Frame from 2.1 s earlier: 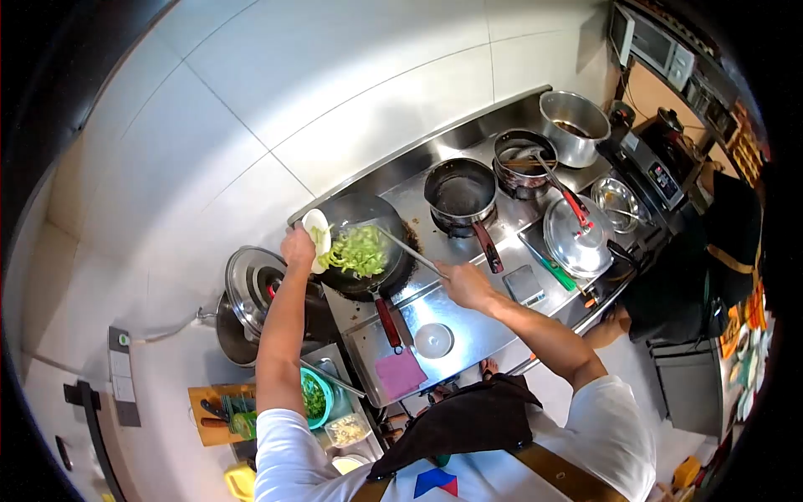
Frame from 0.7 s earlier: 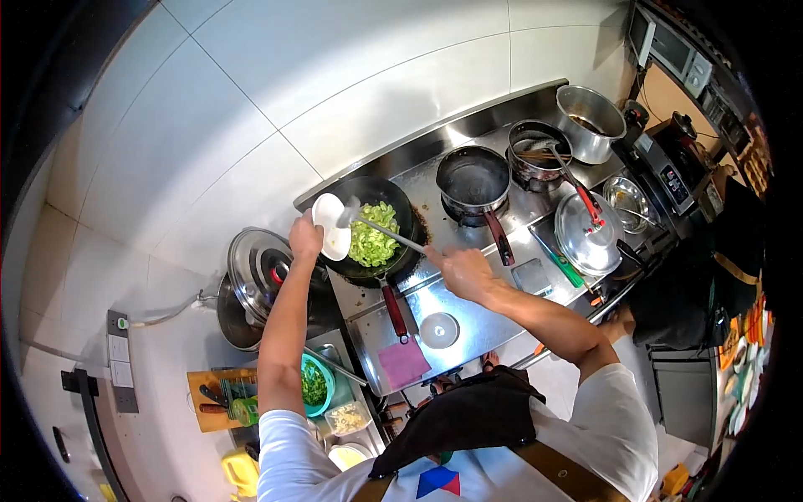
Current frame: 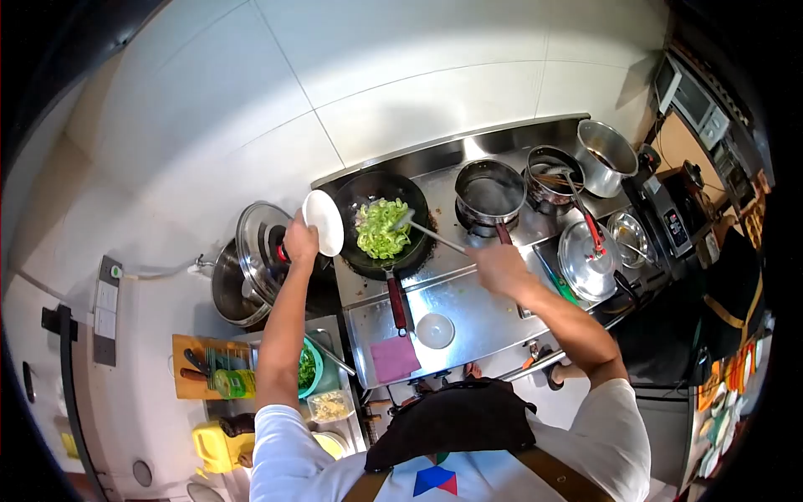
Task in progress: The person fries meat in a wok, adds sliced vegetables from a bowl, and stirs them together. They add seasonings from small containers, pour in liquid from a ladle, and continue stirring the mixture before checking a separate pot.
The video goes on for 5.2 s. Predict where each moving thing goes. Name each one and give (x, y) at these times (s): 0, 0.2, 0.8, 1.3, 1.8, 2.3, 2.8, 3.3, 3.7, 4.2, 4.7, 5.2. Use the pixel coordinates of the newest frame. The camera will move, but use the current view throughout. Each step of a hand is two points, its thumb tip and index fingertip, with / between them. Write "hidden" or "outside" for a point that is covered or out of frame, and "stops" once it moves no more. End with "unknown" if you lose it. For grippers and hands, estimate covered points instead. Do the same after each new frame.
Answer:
white bowl: (322, 222) (317, 269) (404, 360) (444, 345) stops
long metal spatula: (434, 235) (441, 245) (399, 246) (422, 216) (375, 222) (417, 246) (419, 259) (416, 264) (410, 248) (392, 248) (399, 245) (417, 215)
left hand: (310, 227)/(305, 216) (302, 283)/(291, 265) (384, 374)/(383, 361) (425, 357)/(421, 347) (388, 334)/(393, 336) (400, 291)/(394, 300) (391, 310)/(388, 320) (401, 317)/(397, 327) (398, 302)/(394, 308) (403, 304)/(400, 305) stops
right hand: (485, 267)/(479, 261) (489, 260)/(484, 257) (440, 261)/(432, 255) (444, 211)/(444, 213) (404, 230)/(405, 229) (457, 255)/(454, 252) (470, 271)/(466, 266) (469, 278)/(463, 272) (456, 243)/(453, 241) (432, 261)/(420, 251) (433, 259)/(434, 252) (433, 207)/(436, 210)

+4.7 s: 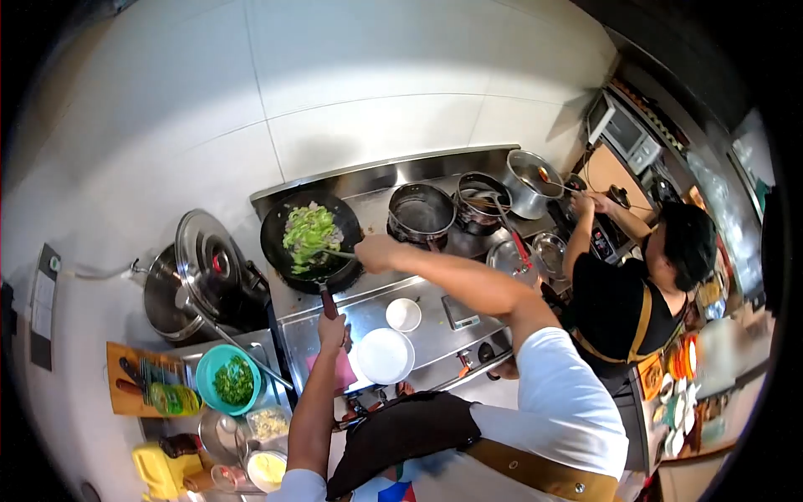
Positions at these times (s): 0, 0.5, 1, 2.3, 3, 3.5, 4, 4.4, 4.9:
long metal spatula: (339, 254) (358, 224) (352, 215) (355, 270) (324, 246) (335, 251) (347, 271) (336, 272) (343, 266)
long steel ladle: (233, 343) (233, 343) (233, 343) (233, 343) (233, 343) (233, 343) (223, 337) (207, 331) (171, 329)
left hand: (346, 315)/(338, 314) (343, 316)/(336, 316) (339, 318)/(331, 317) (339, 310)/(336, 320) (327, 321)/(330, 325) (299, 395)/(301, 395) (285, 373)/(265, 371) (228, 336)/(233, 342) (187, 342)/(190, 346)
right hand: (371, 267)/(372, 261) (373, 218)/(376, 221) (375, 214)/(378, 213) (406, 274)/(394, 267) (359, 267)/(349, 255) (377, 267)/(368, 260) (388, 291)/(377, 280) (376, 297)/(367, 279) (382, 304)/(378, 289)

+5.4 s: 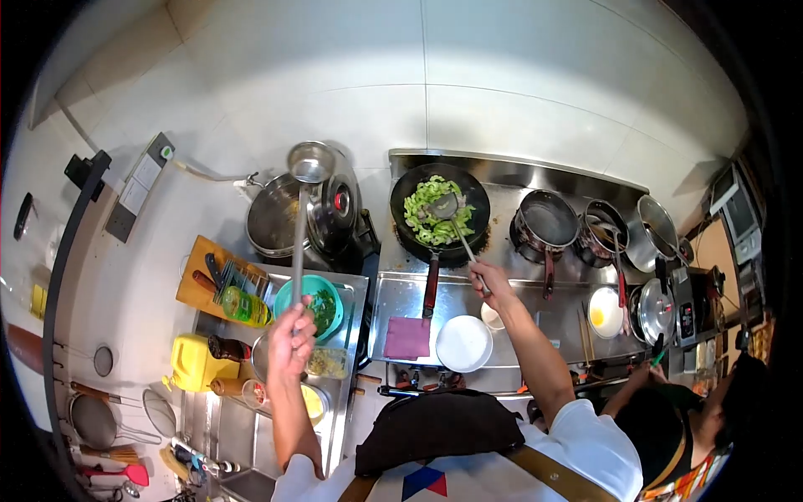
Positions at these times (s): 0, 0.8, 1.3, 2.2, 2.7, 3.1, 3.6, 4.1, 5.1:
long metal spatula: (463, 240) (476, 231) (508, 221) (467, 235) (495, 213) (490, 207) (451, 206) (485, 238) (479, 224)
long steel ladle: (301, 228) (388, 210) (306, 235) (319, 265) (319, 266) (320, 268) (324, 273) stops
left hand: (297, 307)/(307, 302) (387, 291)/(379, 282) (344, 283)/(343, 284) (366, 311)/(349, 310) (358, 325)/(341, 315) (364, 330)/(347, 315) (422, 289)/(417, 289) (453, 267)/(448, 276) (441, 291)/(436, 297)
right hand: (472, 263)/(471, 264) (499, 259)/(495, 258) (547, 250)/(534, 227) (499, 247)/(493, 241) (509, 210)/(512, 215) (512, 210)/(518, 212) (476, 218)/(474, 216) (517, 260)/(517, 259) (498, 251)/(498, 247)

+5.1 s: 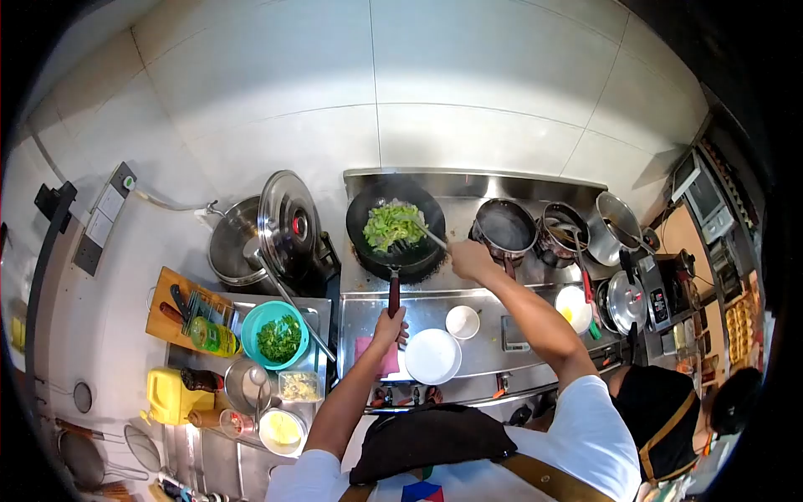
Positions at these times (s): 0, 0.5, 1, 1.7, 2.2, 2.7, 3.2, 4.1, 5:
long metal spatula: (434, 238) (435, 253) (451, 265) (433, 264) (440, 279) (456, 278) (458, 295) (480, 320) hidden
left hand: (403, 307)/(399, 313) (363, 374)/(369, 380) (381, 395)/(379, 396) (366, 401)/(365, 396) (386, 401)/(385, 399) (397, 298)/(397, 310) (389, 302)/(383, 307) (395, 301)/(388, 305) (398, 322)/(401, 338)
right hand: (455, 263)/(455, 259) (457, 282)/(455, 275) (477, 299)/(470, 282) (458, 306)/(453, 293) (440, 308)/(444, 291) (454, 316)/(458, 301) (454, 328)/(456, 316) (470, 358)/(471, 339) (465, 319)/(461, 310)

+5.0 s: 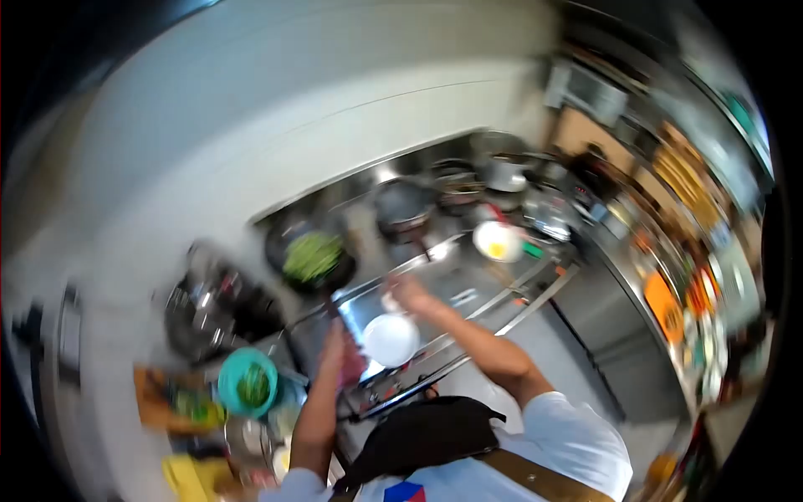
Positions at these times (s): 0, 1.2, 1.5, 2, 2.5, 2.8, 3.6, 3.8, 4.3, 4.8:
long metal spatula: hidden (322, 220) (332, 208) (308, 232) (341, 242) (342, 254) (329, 220) (309, 225) (324, 249) (332, 259)
black wok with red handle: (310, 254) (304, 246) (304, 246) (304, 246) (303, 238) (309, 249) stops
left hand: (337, 321)/(348, 334) (391, 458)/(395, 461) (375, 446)/(375, 446) (325, 334)/(325, 337) (338, 282)/(336, 292) (350, 308)/(350, 316) (330, 353)/(331, 354) (329, 378)/(332, 376) (321, 392)/(320, 394) (303, 373)/(284, 378)
right hand: (387, 289)/(382, 285) (341, 207)/(347, 202) (348, 194)/(351, 187) (332, 224)/(331, 223) (379, 246)/(375, 243) (391, 253)/(376, 252) (339, 230)/(343, 231) (327, 233)/(329, 233) (362, 261)/(351, 254) (366, 265)/(357, 261)

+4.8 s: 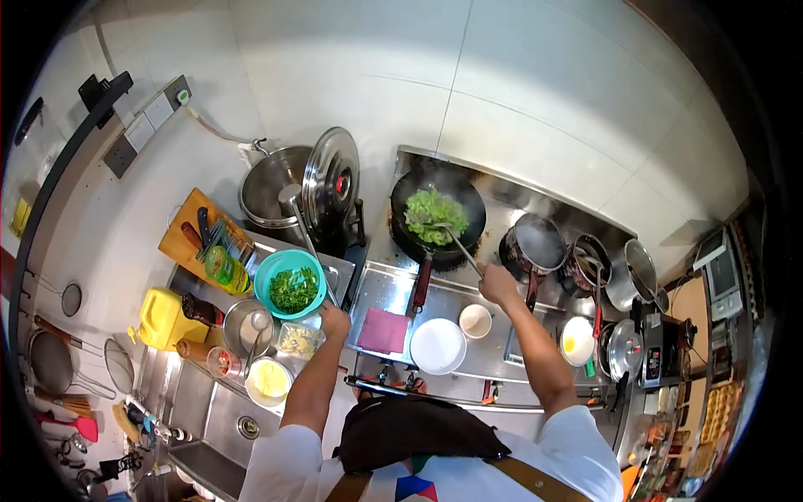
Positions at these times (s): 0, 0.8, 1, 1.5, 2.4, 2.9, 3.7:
long metal spatula: (462, 248) (463, 253) (466, 253) (470, 245) (489, 253) (488, 250) (471, 246)
long steel ladle: (310, 245) (283, 220) (281, 217) (265, 198) (391, 211) (301, 214) (317, 251)
left hand: (346, 312)/(326, 303) (296, 228)/(297, 236) (289, 223)/(287, 230) (265, 264)/(273, 266) (371, 276)/(381, 280) (333, 259)/(330, 268) (352, 305)/(337, 299)
right hand: (485, 280)/(480, 269) (478, 298)/(481, 279) (479, 303)/(483, 285) (475, 285)/(474, 274) (500, 278)/(502, 279) (504, 283)/(498, 270) (486, 289)/(484, 275)

